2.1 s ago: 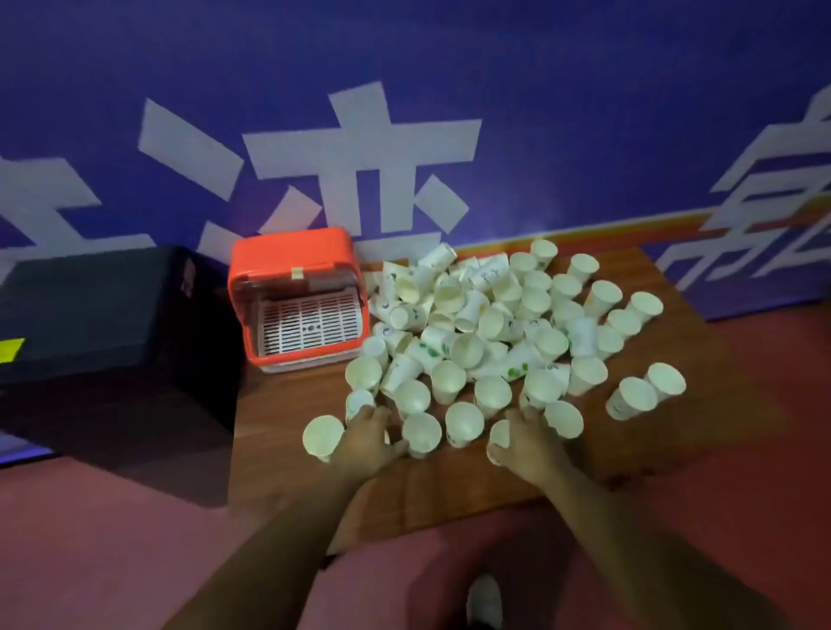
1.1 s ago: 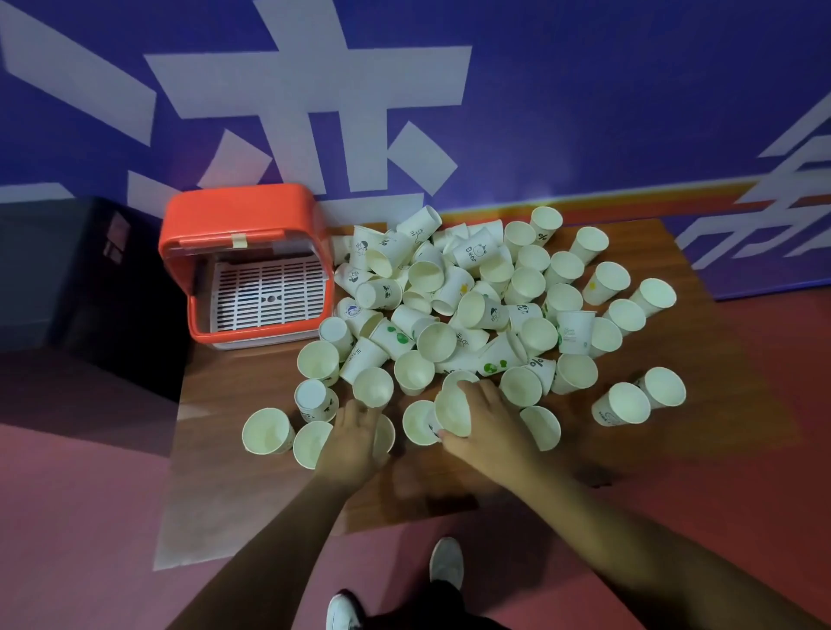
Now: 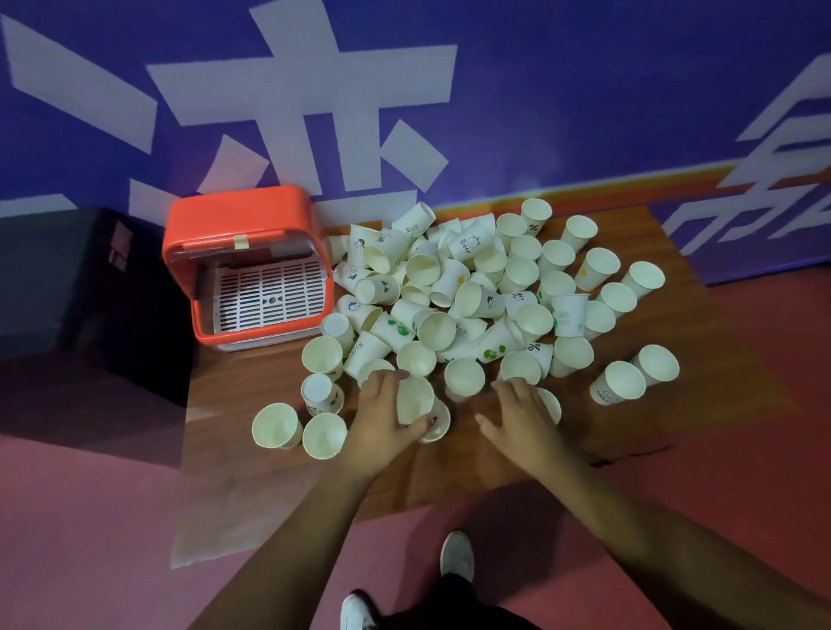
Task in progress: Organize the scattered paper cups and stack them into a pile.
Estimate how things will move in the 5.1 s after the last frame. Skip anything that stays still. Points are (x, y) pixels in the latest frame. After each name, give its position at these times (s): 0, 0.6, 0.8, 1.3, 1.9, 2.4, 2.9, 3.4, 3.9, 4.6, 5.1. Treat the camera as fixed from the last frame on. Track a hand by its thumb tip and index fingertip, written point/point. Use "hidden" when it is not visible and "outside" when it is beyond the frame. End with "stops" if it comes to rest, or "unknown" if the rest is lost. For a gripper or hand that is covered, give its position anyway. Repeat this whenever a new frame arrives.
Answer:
white paper cup: (414, 401) (459, 420) (459, 418) hidden hidden hidden hidden hidden hidden hidden hidden
white paper cup: (548, 407) (534, 409) (535, 413) (466, 396) (441, 428) (445, 428) hidden hidden hidden hidden hidden
white paper cup: (325, 435) (325, 435) (325, 435) (334, 428) (333, 432) (373, 408) (456, 424) (454, 430) (454, 430) hidden hidden
white paper cup: (519, 369) (519, 369) (519, 369) (519, 369) (519, 369) (519, 369) (519, 369) (514, 369) (521, 377) (453, 429) (475, 437)
white paper cup: (375, 373) (375, 373) (375, 373) (375, 373) (375, 373) (375, 373) (375, 373) (386, 377) (386, 380) (400, 384) (458, 404)
left hand: (430, 416)/(409, 377) (464, 443)/(454, 400) (472, 436)/(453, 393) (364, 435)/(345, 413) (341, 460)/(328, 450) (371, 436)/(370, 429) (455, 449)/(453, 402) (403, 399)/(372, 369) (399, 395)/(373, 367) (415, 393)/(386, 363) (478, 419)/(457, 381)
right hand: (479, 421)/(497, 390) (522, 423)/(546, 394) (526, 431)/(547, 401) (460, 414)/(473, 365) (434, 454)/(445, 407) (470, 417)/(493, 392) (521, 397)/(547, 377) (497, 385)/(529, 356) (507, 391)/(540, 365) (446, 456)/(457, 393) (513, 411)/(532, 379)

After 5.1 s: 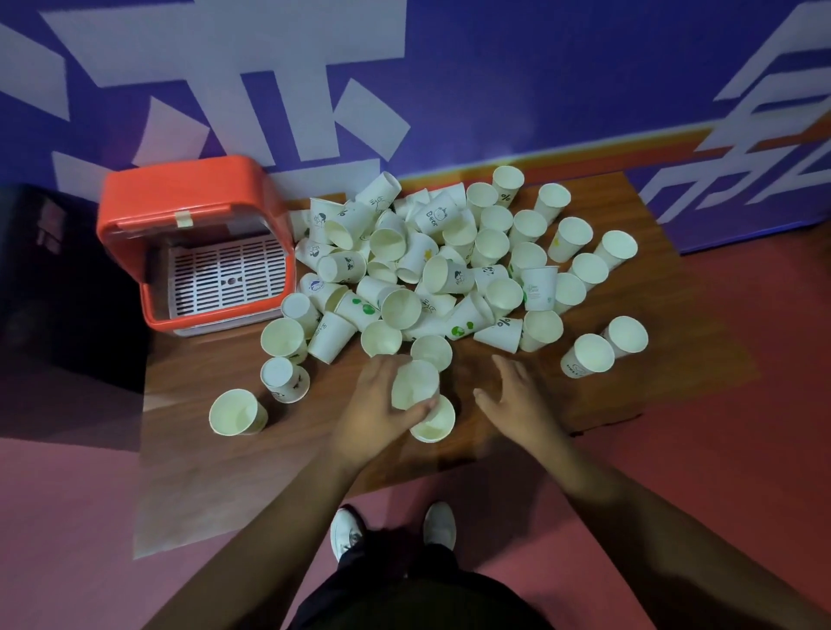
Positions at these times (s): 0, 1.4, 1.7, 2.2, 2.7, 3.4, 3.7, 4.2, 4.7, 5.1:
white paper cup: (415, 386) (410, 412) (410, 412) hidden hidden hidden hidden hidden hidden hidden
white paper cup: (431, 352) (455, 344) (428, 381) (397, 394) (401, 409) hidden hidden hidden hidden hidden
white paper cup: (380, 340) (388, 337) (362, 346) (325, 345) (369, 364) (413, 396) (394, 407) (394, 407) hidden hidden
white paper cup with green print: (467, 316) (467, 316) (467, 316) (467, 316) (467, 316) (437, 402) (437, 404) (451, 359) (395, 395) (376, 399)
white paper cup with line drawing: (331, 338) (331, 338) (331, 338) (331, 338) (331, 338) (331, 338) (331, 338) (346, 320) (343, 327) (304, 330)
left hand: (434, 401)/(415, 362) (400, 355)/(374, 322) (381, 358)/(348, 329) (344, 360)/(318, 325) (381, 388)/(374, 340) (423, 427)/(410, 372) (387, 355)/(368, 337) (349, 340)/(339, 313) (344, 348)/(332, 312) (312, 347)/(282, 301)
right hand: (476, 389)/(497, 355) (442, 364)/(468, 323) (418, 410)/(438, 355) (381, 423)/(410, 371) (386, 443)/(422, 372) (436, 399)/(458, 389) (441, 408)/(455, 394) (452, 364)/(460, 348) (394, 409)/(404, 348) (373, 417)/(374, 350)

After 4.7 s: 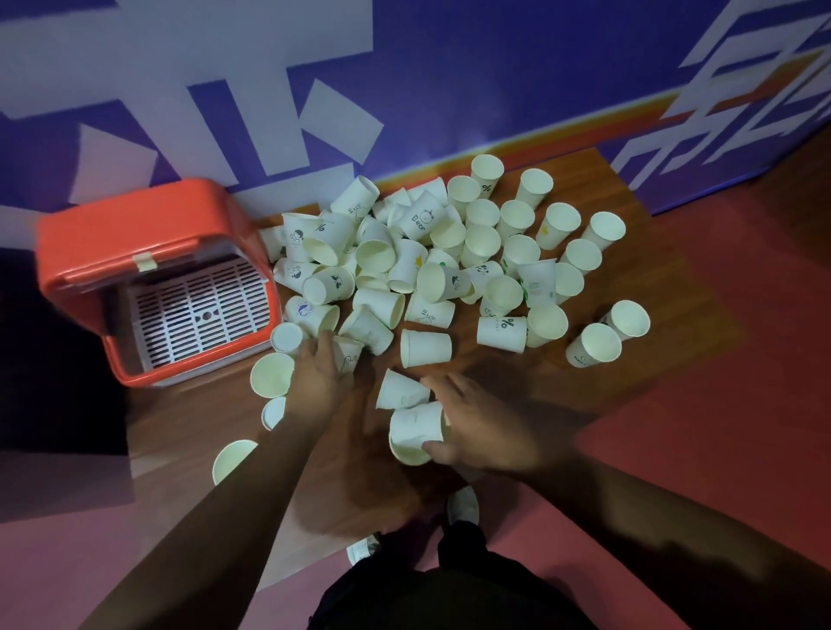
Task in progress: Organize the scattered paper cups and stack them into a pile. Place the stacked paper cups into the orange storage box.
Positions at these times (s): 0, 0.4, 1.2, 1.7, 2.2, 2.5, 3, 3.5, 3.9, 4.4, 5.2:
white paper cup with panda print (base of stack): (424, 440) (424, 440) (424, 440) (424, 440) (424, 440) (424, 440) (424, 440) (424, 440) (424, 440) (417, 461) (334, 431)
white paper cup with green print: (418, 426) (397, 434) hidden hidden hidden hidden hidden hidden hidden hidden hidden
white paper cup with line drawing: (343, 353) (304, 367) (414, 420) (418, 443) (418, 443) (418, 443) (418, 443) hidden hidden hidden hidden
white paper cup with green print: (401, 391) (401, 391) (401, 391) (401, 386) (421, 383) (458, 360) (430, 395) (414, 451) hidden hidden hidden
white paper cup with green print: (367, 330) (367, 330) (367, 330) (367, 330) (371, 334) (365, 350) (351, 346) (365, 389) (414, 445) (403, 437) hidden
left hand: (349, 377)/(330, 340) (319, 387)/(276, 340) (422, 452)/(408, 388) (392, 428)/(377, 380) (365, 363)/(366, 331) (351, 354)/(360, 328) (366, 363)/(338, 336) (369, 398)/(337, 375) (424, 463)/(405, 382) (415, 466)/(392, 390) (320, 389)/(282, 356)
right hand: (422, 444)/(420, 374) (400, 455)/(389, 381) (450, 374)/(465, 359) (409, 398)/(420, 375) (425, 403)/(434, 392) (458, 378)/(467, 371) (430, 434)/(427, 386) (426, 467)/(426, 413) (441, 479)/(445, 404) (430, 479)/(422, 426) (385, 412)/(373, 389)

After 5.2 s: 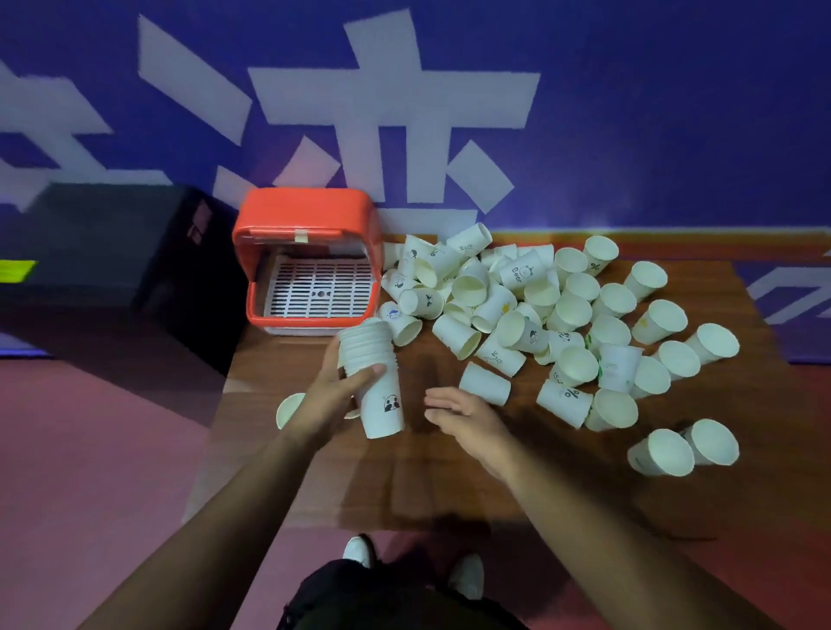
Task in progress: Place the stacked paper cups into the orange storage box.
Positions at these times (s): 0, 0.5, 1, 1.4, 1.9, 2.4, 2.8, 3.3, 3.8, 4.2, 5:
white paper cup with panda print (base of stack): (380, 409) (217, 422) (182, 417) (187, 408) (221, 395) (222, 413) (219, 424) (251, 380) (225, 406) (210, 421) (226, 399)
white paper cup: (292, 412) (292, 412) (287, 415) (275, 324) (259, 332) hidden hidden hidden hidden hidden hidden
white paper cup: (350, 357) (350, 357) (350, 357) (350, 357) (347, 356) (345, 355) (349, 350) (312, 337) (286, 354) hidden hidden
white paper cup with panda print: (340, 392) (340, 392) (340, 392) (340, 392) (340, 392) (340, 392) (340, 392) (340, 392) (340, 392) (336, 408) (324, 355)
left hand: (383, 368)/(365, 334) (223, 381)/(214, 360) (209, 386)/(209, 353) (223, 390)/(230, 341) (253, 382)/(257, 340) (252, 392)/(252, 364) (251, 404)/(250, 373) (266, 405)/(270, 355) (260, 402)/(260, 357) (246, 402)/(246, 367) (271, 402)/(286, 354)
right hand: (427, 413)/(424, 392) (296, 424)/(311, 390) (276, 430)/(294, 388) (272, 325)/(299, 305) (256, 328)/(274, 321) (314, 365)/(353, 339) (329, 357)/(359, 336) (305, 332)/(323, 322) (265, 364)/(300, 343) (325, 408)/(333, 385) (301, 360)/(315, 320)

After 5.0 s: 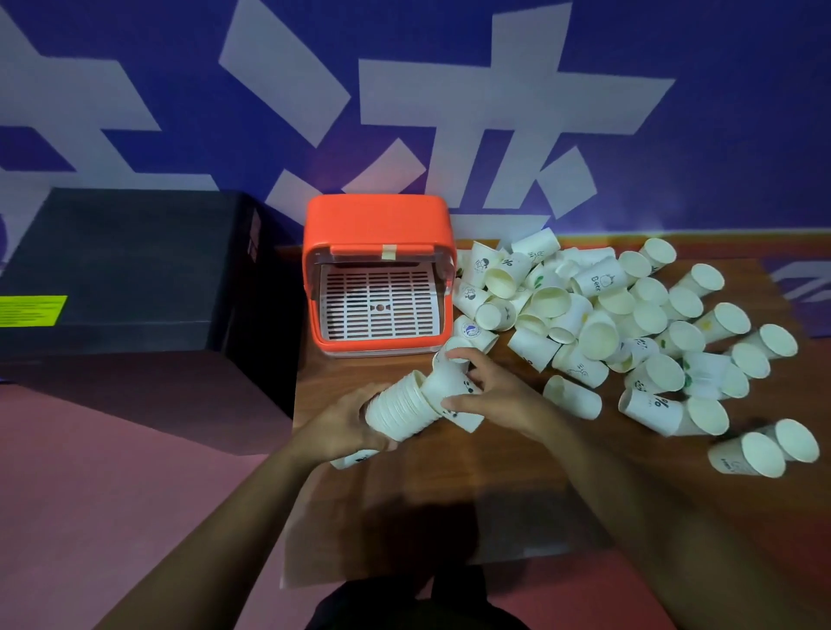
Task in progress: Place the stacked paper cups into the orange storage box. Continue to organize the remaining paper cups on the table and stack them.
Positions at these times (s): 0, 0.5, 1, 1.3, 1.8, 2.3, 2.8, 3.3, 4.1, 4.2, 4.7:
white paper cup with panda print (base of stack): (353, 453) (369, 440) (361, 395) (353, 351) (363, 321) (360, 306) (353, 289) stops
white paper cup with panda print: (453, 392) (440, 335) (396, 322) (373, 284) (364, 280) (356, 273) hidden hidden hidden hidden hidden
white paper cup with black print: (447, 355) (447, 355) (447, 355) (447, 355) (447, 355) (447, 355) (447, 355) (453, 351) (478, 398) stops
white paper cup with blue logo: (474, 335) (474, 335) (474, 335) (474, 335) (474, 335) (474, 335) (474, 335) (474, 335) (485, 361) (494, 364) (528, 359)
left hand: (395, 449)/(398, 391) (405, 421)/(402, 366) (387, 380)/(369, 334) (374, 337)/(358, 298) (366, 326)/(353, 282) (361, 306)/(344, 279) (355, 286)/(339, 279) (437, 353)/(431, 351) (492, 379)/(473, 392) (499, 391)/(471, 388) (494, 419)/(472, 382)
right hand: (440, 403)/(441, 354) (439, 329)/(454, 325) (397, 327)/(404, 306) (384, 328)/(380, 298) (371, 310)/(378, 273) (365, 298)/(366, 285) (362, 286)/(364, 293) (489, 352)/(484, 352) (494, 383)/(492, 385) (499, 386)/(500, 389) (542, 372)/(538, 387)

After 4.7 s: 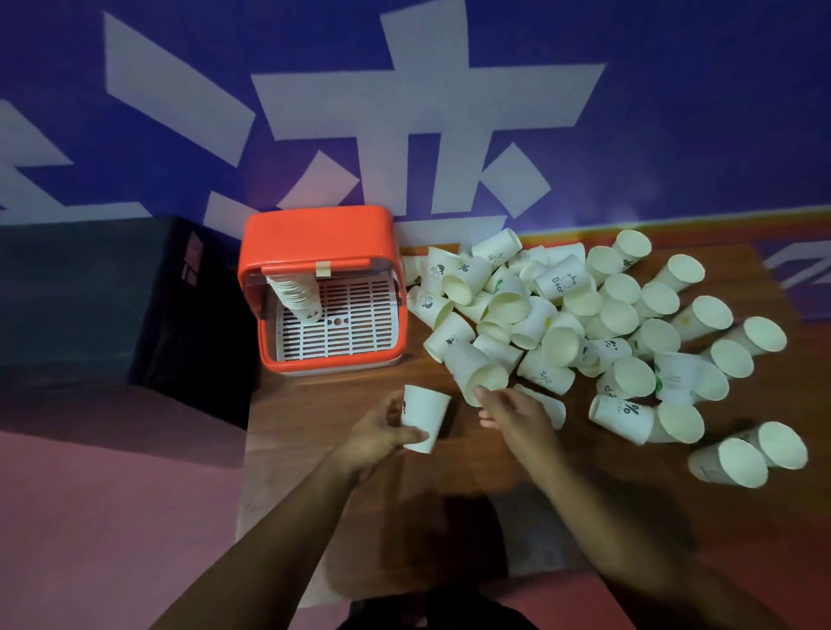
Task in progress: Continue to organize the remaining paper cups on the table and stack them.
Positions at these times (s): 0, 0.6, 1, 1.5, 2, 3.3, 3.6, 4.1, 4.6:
white paper cup with black print: (423, 418) (446, 419) (445, 403) (463, 411) (467, 408) (490, 394) (486, 392) (484, 382) (518, 399)
white paper cup with blue logo: (475, 372) (493, 403) (500, 392) (490, 396) (481, 389) hidden hidden hidden hidden
white paper cup: (544, 405) hidden hidden hidden (535, 409) (507, 365) (499, 360) (499, 368) hidden
white paper cup: (562, 342) (562, 342) (562, 342) (562, 342) (562, 342) (562, 342) (558, 342) (576, 334) (556, 381)
left hand: (430, 440)/(418, 399) (436, 455)/(453, 397) (442, 438)/(451, 377) (461, 442)/(475, 380) (489, 423)/(475, 376) (512, 404)/(503, 364) (509, 397)/(496, 361) (508, 405)/(493, 362) (536, 426)/(533, 375)
right hand: (477, 390)/(478, 404) (523, 386)/(511, 411) (537, 366)/(532, 405) (506, 394)/(510, 367) (548, 417)/(567, 392) (537, 380)/(531, 359) (547, 367)/(570, 315) (566, 335)/(586, 312) (561, 380)/(555, 372)

